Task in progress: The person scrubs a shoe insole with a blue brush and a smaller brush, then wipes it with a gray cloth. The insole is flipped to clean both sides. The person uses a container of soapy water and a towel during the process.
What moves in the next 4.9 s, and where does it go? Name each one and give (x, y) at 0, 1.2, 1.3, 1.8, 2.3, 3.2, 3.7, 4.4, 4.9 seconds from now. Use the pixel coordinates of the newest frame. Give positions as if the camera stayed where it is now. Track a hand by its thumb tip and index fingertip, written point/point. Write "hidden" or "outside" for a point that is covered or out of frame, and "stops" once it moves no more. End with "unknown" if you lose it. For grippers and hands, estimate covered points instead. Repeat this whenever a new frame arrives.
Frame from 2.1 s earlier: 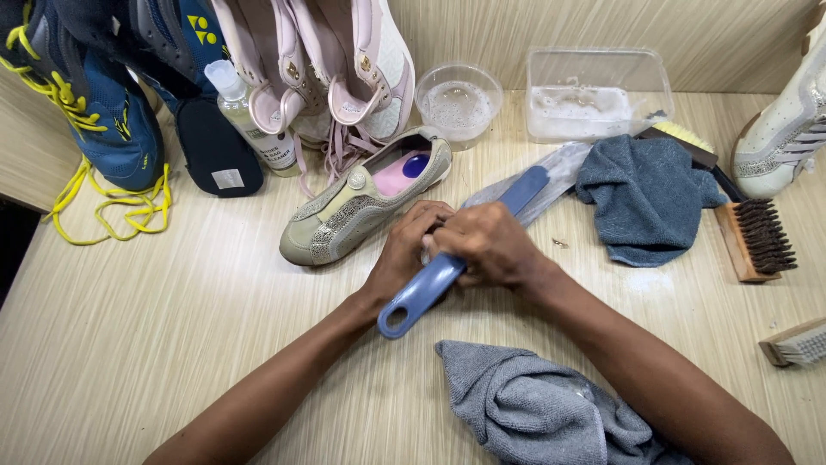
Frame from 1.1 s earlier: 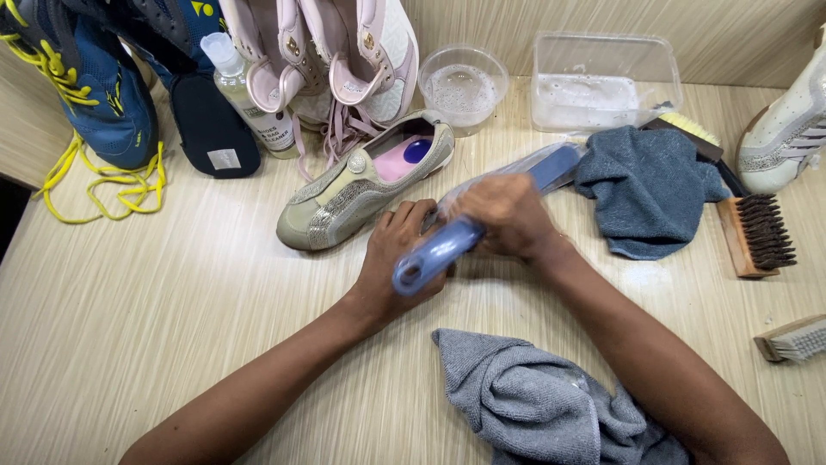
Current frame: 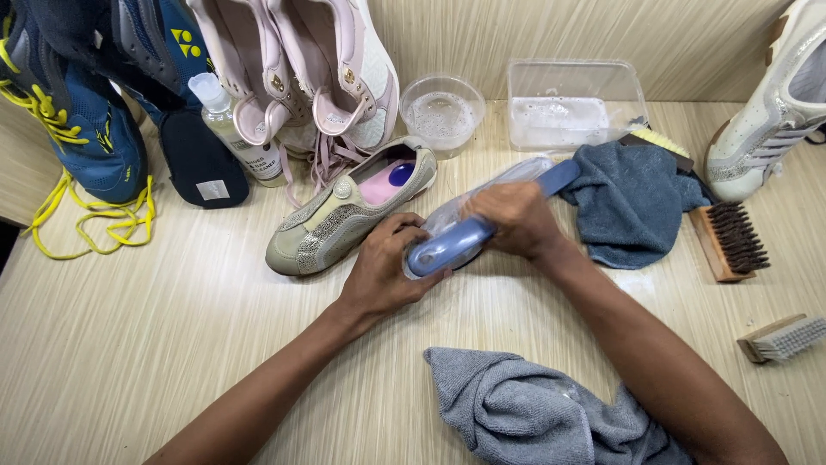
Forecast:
gray insole with blue underside: (454, 213) (450, 285) (456, 272) (468, 265) (467, 280) (482, 239) (485, 234) (472, 227) (473, 237)
blue long-handled brush: (490, 220) (444, 243) (453, 217) (480, 205) (465, 217) (496, 90) (501, 76) (469, 283) (478, 289)
left hand: (445, 270)/(428, 240) (414, 237)/(429, 240) (434, 253)/(433, 244) (440, 264)/(434, 251) (449, 258)/(441, 238) (478, 339)/(482, 237) (459, 312)/(482, 242) (430, 298)/(454, 247) (438, 284)/(443, 261)
right hand: (450, 215)/(477, 224) (407, 257)/(424, 247) (415, 218)/(440, 219) (445, 203)/(472, 208) (427, 215)/(461, 214) (470, 90)/(480, 95) (470, 72)/(480, 73) (429, 280)/(450, 286) (436, 289)/(458, 292)

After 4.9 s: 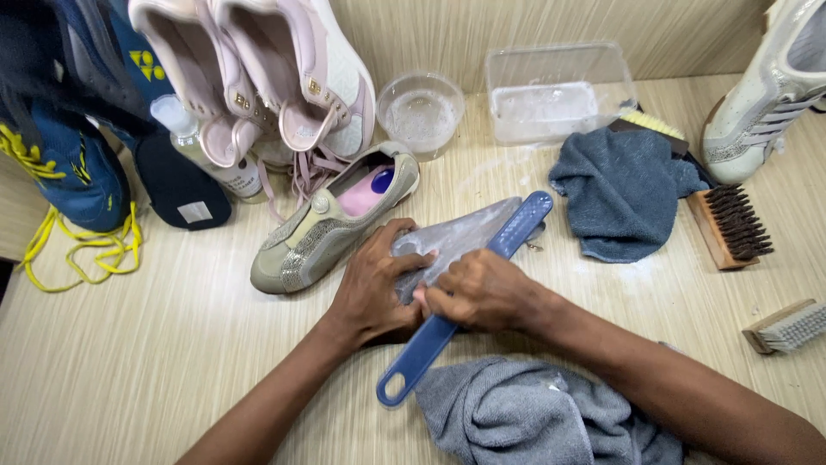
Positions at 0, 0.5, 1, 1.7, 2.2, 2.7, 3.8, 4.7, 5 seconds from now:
gray insole with blue underside: (458, 242) (467, 214) (470, 214) (474, 214) (452, 240) (438, 247) (444, 251) (473, 204) (438, 244)
blue long-handled brush: (467, 294) (474, 246) (480, 232) (465, 268) (527, 210) (519, 274) (532, 224) stops
light gray cloth: (529, 413) (529, 413) (529, 413) (529, 413) (529, 413) (529, 413) (548, 423) (497, 310) (533, 269)
left hand: (424, 294)/(430, 268) (438, 298)/(450, 260) (439, 289)/(452, 234) (427, 277)/(443, 249) (435, 275)/(422, 221) (398, 237)/(410, 221) (403, 242)/(415, 221) (403, 245)/(419, 223) (410, 240)/(419, 224)
right hand: (423, 298)/(446, 299) (440, 256)/(460, 252) (447, 215)/(476, 233) (428, 281)/(445, 275) (485, 180)/(517, 214) (509, 316)/(494, 277) (534, 411)/(490, 348) (402, 308)/(401, 250) (473, 238)/(494, 204)

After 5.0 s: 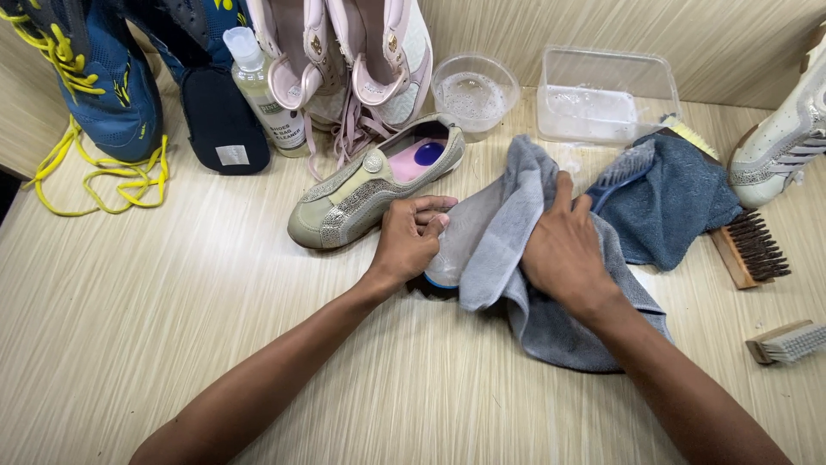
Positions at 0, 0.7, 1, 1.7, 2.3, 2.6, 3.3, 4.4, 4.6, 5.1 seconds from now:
gray insole with blue underside: (472, 226) (496, 211) (481, 215) (500, 215) (513, 202) (519, 201) (512, 200) (505, 212) stops
light gray cloth: (555, 265) (532, 318) (497, 378) (519, 363) stops
small black brush: hidden (702, 122) (702, 122) (702, 122) hidden hidden (701, 59) (585, 159) (578, 168) (577, 159)
left hand: (446, 218)/(456, 204) (445, 214)/(459, 203) (436, 206)/(448, 192) (449, 212)/(461, 184) (527, 237)/(497, 182) (530, 225)/(504, 183) (524, 223)/(498, 180) (516, 228)/(492, 181) (515, 229)/(492, 180) (516, 230)/(482, 182)
right hand: (509, 225)/(531, 196) (444, 299)/(456, 286) (483, 338)/(471, 312) (707, 138)/(711, 142) (691, 128)/(709, 119) (675, 134)/(698, 120) (678, 61)/(685, 42) (552, 173)/(539, 171) (548, 186)/(527, 183) (551, 181)/(525, 183)

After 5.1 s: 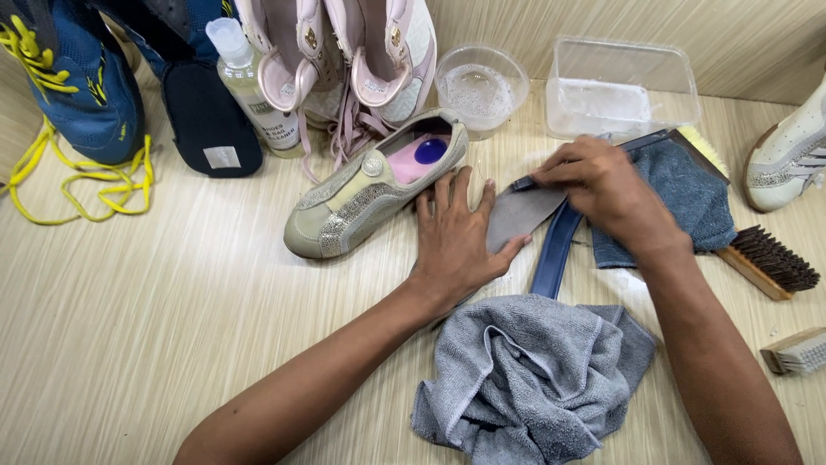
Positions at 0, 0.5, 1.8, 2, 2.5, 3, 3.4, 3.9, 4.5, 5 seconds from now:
gray insole with blue underside: (511, 222) (488, 250) (472, 251) (479, 243) (489, 230) (471, 252) (468, 257) (465, 261) (476, 258) (477, 258)
small black brush: (591, 160) (571, 167) (669, 70) (671, 81) (640, 105) (625, 111) (535, 189) (530, 203) (601, 164) (580, 175)
left hand: (527, 239)/(490, 186) (491, 228)/(483, 206) (447, 239)/(458, 207) (465, 240)/(466, 199) (513, 235)/(491, 180) (482, 206)/(482, 195) (473, 201)/(477, 209) (495, 224)/(482, 196) (492, 226)/(479, 187) (489, 228)/(481, 196)
right hand: (563, 185)/(536, 187) (547, 191)/(520, 197) (646, 83)/(652, 57) (665, 92)/(662, 69) (644, 113)/(640, 93) (636, 122)/(617, 107) (508, 182)/(532, 193) (498, 197)/(518, 193) (557, 145)/(588, 141) (556, 162)/(570, 178)

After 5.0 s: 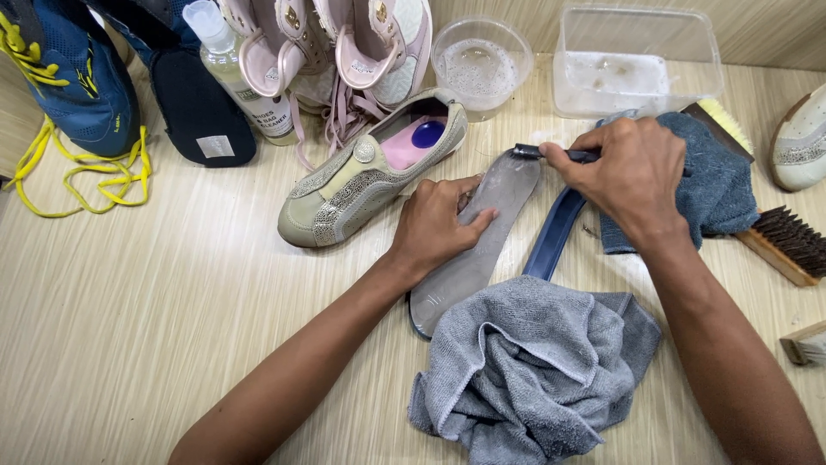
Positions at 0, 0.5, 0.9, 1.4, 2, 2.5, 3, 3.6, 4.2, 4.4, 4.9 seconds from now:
gray insole with blue underside: (478, 245) (476, 247) (479, 248) (478, 250) (482, 231) (484, 232) (483, 232) (489, 232) (491, 230) (490, 241) (467, 242)
light gray cloth: (529, 368) (529, 368) (529, 368) (529, 368) (529, 368) (529, 368) (529, 368) (529, 368) (529, 368) (529, 368) (510, 384)
small black brush: (587, 156) (561, 171) (560, 170) (558, 170) (542, 186) (542, 185) (552, 177) (550, 184) (545, 191) (646, 133) (665, 209)
left hand: (489, 214)/(481, 181) (501, 221)/(482, 177) (510, 234)/(481, 176) (513, 238)/(483, 177) (517, 241)/(471, 156) (519, 241)/(474, 159) (518, 241)/(474, 160) (516, 243)/(484, 159) (508, 247)/(484, 182) (509, 233)/(506, 181) (494, 190)/(516, 194)
right hand: (561, 142)/(576, 160) (530, 176)/(552, 186) (538, 161)/(551, 183) (532, 162)/(550, 181) (515, 175)/(535, 196) (516, 179)/(534, 201) (528, 162)/(547, 190) (529, 168)/(546, 188) (516, 173)/(539, 197) (640, 150)/(650, 153) (500, 367)/(498, 325)

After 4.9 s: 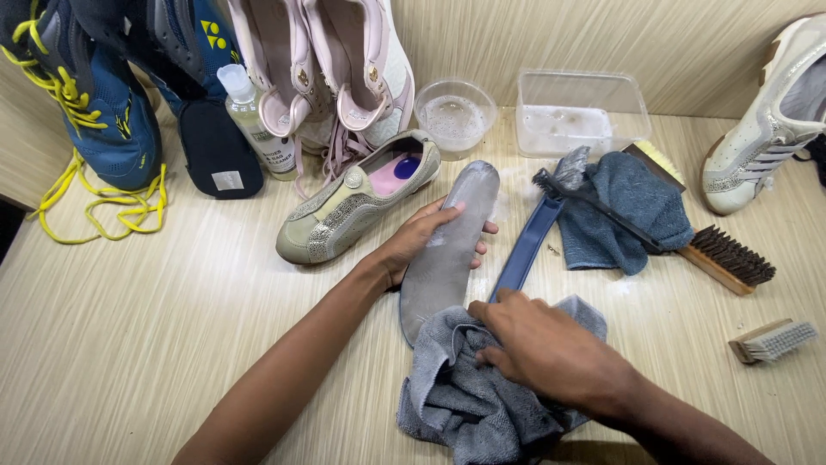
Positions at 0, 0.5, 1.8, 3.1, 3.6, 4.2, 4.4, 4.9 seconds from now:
gray insole with blue underside: (447, 252) (416, 341) (433, 301) (468, 254) (473, 266) (446, 309) (442, 306) (450, 294)
light gray cloth: (490, 385) (488, 266) (514, 284) (535, 259) (549, 246) (522, 285) (528, 295) (526, 279)
left hand: (467, 206)/(487, 211) (432, 162)/(487, 178) (404, 170)/(474, 176) (469, 216)/(470, 185) (462, 200)/(457, 185) (466, 218)/(473, 196) (468, 210)/(480, 187) (464, 214)/(472, 190)
right hand: (478, 361)/(476, 325) (441, 233)/(483, 154) (463, 242)/(472, 183) (544, 165)/(530, 160) (540, 205)/(541, 200) (462, 251)/(457, 201) (465, 289)/(460, 251) (506, 211)/(498, 164)

